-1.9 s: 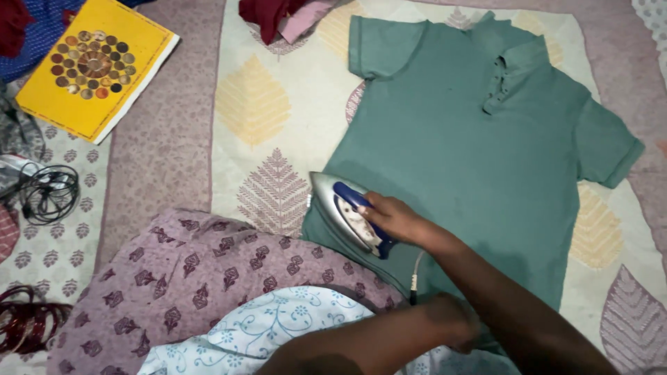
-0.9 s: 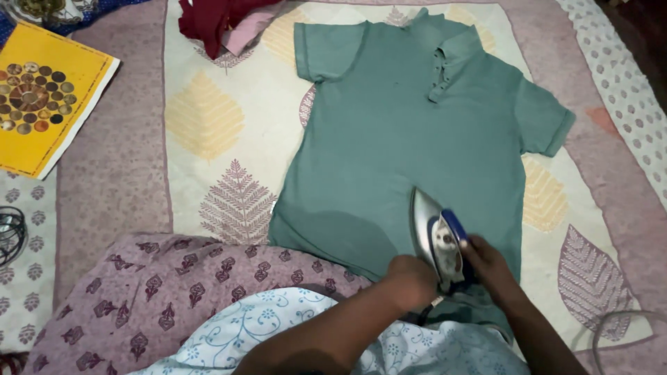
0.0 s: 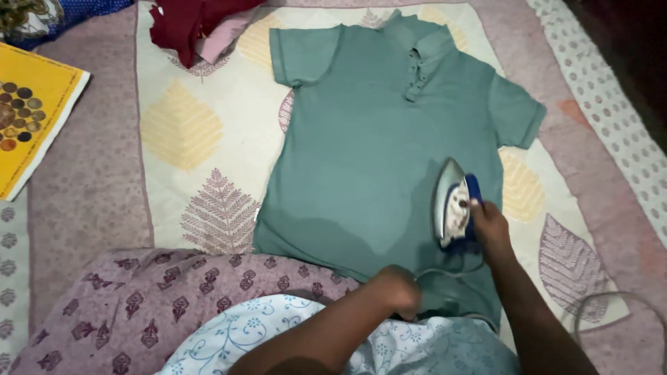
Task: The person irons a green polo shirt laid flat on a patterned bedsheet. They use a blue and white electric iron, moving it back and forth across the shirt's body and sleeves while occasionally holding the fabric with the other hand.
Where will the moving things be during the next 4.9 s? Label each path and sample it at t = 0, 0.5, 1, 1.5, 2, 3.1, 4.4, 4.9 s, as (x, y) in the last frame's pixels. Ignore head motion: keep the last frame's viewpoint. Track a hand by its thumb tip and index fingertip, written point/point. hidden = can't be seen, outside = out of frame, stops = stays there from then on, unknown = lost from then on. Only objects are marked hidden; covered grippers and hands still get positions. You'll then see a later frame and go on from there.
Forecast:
blue and white electric iron: (456, 206) (484, 200) (486, 165) (484, 152) (516, 122) (491, 104) (464, 127) (512, 107)
right hand: (474, 203)/(469, 207) (503, 193)/(498, 198) (495, 179)/(517, 167) (473, 159)/(501, 138) (505, 127)/(537, 111) (489, 116)/(513, 104) (461, 144)/(488, 129) (508, 116)/(535, 106)

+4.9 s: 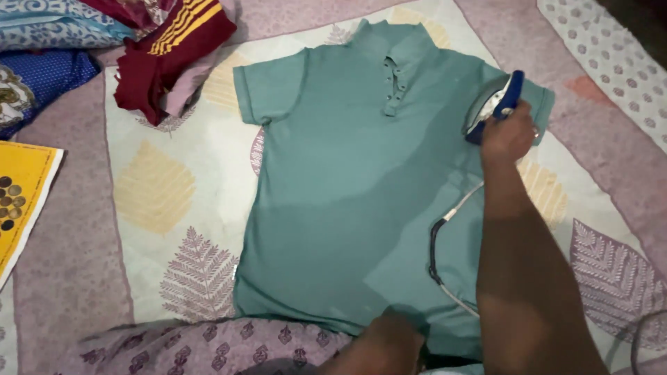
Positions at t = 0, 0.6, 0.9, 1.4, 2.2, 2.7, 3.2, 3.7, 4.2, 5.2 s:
blue and white electric iron: (494, 107) (503, 126) (523, 110) (474, 128) (399, 262) (435, 326) (487, 294) (457, 307) (420, 309) (395, 301)
left hand: (410, 370)/(402, 351) (411, 363)/(404, 346) (406, 365)/(398, 344) (394, 343)/(392, 323) (342, 342)/(329, 296) (355, 371)/(339, 339) (370, 361)/(367, 320) outside/(376, 325) outside/(363, 314) (361, 348)/(339, 299)
right hand: (492, 118)/(518, 103) (497, 138)/(528, 126) (519, 117)/(550, 107) (471, 139)/(499, 124) (411, 291)/(430, 258) (458, 359)/(460, 312) (495, 325)/(518, 283) (481, 337)/(486, 291) (452, 339)/(449, 291) (422, 334)/(420, 282)

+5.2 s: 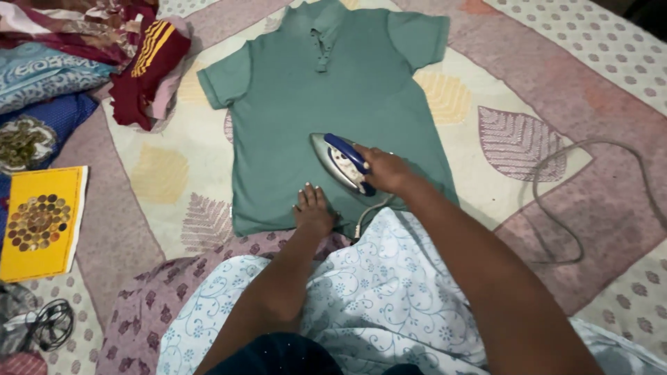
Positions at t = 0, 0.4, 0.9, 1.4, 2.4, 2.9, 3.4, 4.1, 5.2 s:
blue and white electric iron: (343, 162) (398, 166) (410, 116) (418, 157) (358, 176) (318, 192) (274, 211) (392, 153) (357, 161)
left hand: (339, 212)/(317, 186) (346, 223)/(318, 186) (343, 223)/(316, 188) (345, 227)/(318, 189) (338, 226)/(334, 223) (354, 224)/(351, 222) (353, 223)/(350, 221) (351, 224)/(346, 224) (338, 228)/(332, 219)
right hand: (367, 179)/(356, 145) (410, 189)/(417, 151) (414, 135)/(432, 102) (439, 179)/(438, 144) (387, 176)/(369, 155) (348, 185)/(326, 168) (300, 202)/(278, 188) (404, 163)/(410, 140) (377, 167)/(373, 142)

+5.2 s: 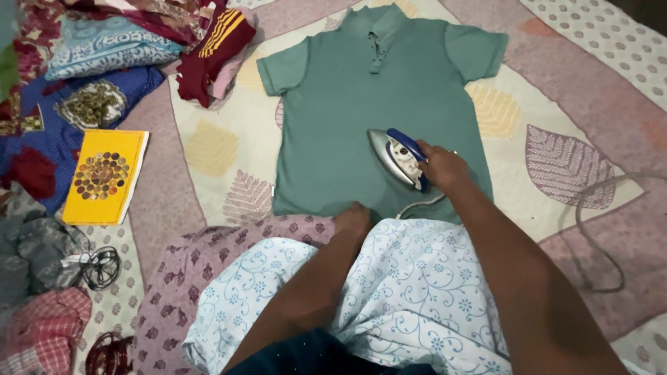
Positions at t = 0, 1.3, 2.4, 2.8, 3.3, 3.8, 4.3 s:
blue and white electric iron: (399, 158) (458, 136) (467, 148) (462, 191) (406, 171) (467, 160) (472, 139)
right hand: (418, 166)/(418, 141) (460, 146)/(480, 126) (467, 158)/(488, 133) (487, 201)/(482, 172) (426, 179)/(419, 154) (476, 170)/(489, 153) (473, 147)/(493, 131)

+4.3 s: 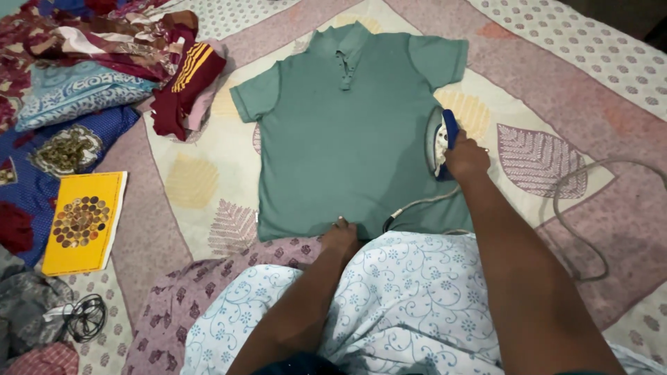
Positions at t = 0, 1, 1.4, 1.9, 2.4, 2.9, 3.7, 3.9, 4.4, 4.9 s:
blue and white electric iron: (442, 144) (382, 158) (375, 179) (367, 157) (367, 158) (360, 158) (365, 150) (357, 135) (357, 143) (350, 129)
left hand: (360, 241)/(350, 228) (356, 236)/(351, 225) (360, 236)/(356, 225) (364, 238)/(357, 228) (332, 202)/(320, 181) (337, 187)/(322, 164) (343, 194)/(330, 170) (344, 196)/(331, 171) (343, 198)/(330, 176) (344, 195)/(330, 170)
right hand: (444, 152)/(461, 134) (391, 165)/(395, 140) (387, 190)/(392, 164) (374, 166)/(381, 138) (377, 170)/(385, 143) (373, 168)/(378, 141) (377, 159)/(382, 132) (367, 144)/(374, 118) (363, 153)/(372, 129) (356, 134)/(366, 112)

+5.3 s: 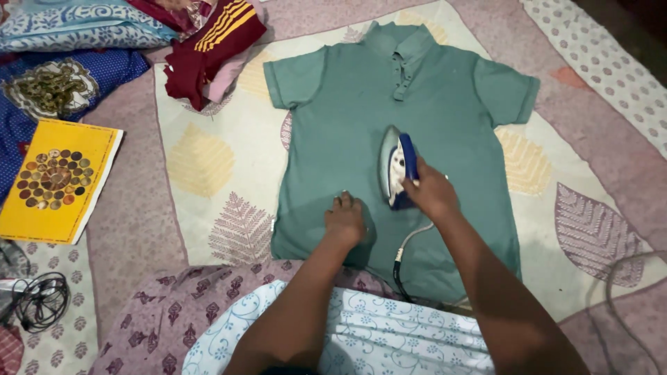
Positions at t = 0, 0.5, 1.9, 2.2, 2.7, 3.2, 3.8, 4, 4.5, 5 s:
blue and white electric iron: (398, 169) (403, 189) (423, 200) (415, 203) (390, 158) (392, 195) (365, 160) (381, 189) (352, 161) (369, 177)
left hand: (364, 229)/(355, 198) (369, 245)/(347, 198) (362, 246)/(341, 198) (367, 240)/(344, 201) (363, 222)/(348, 193) (356, 210)/(332, 188) (347, 210)/(334, 188) (347, 210)/(332, 188) (350, 211)/(336, 188) (349, 205)/(335, 184)
right hand: (403, 181)/(418, 155) (413, 203)/(424, 174) (429, 214)/(443, 188) (423, 217)/(434, 187) (396, 169)/(410, 142) (404, 207)/(413, 176) (371, 168)/(377, 137) (392, 202)/(396, 169) (364, 166)/(361, 136) (379, 185)/(384, 156)

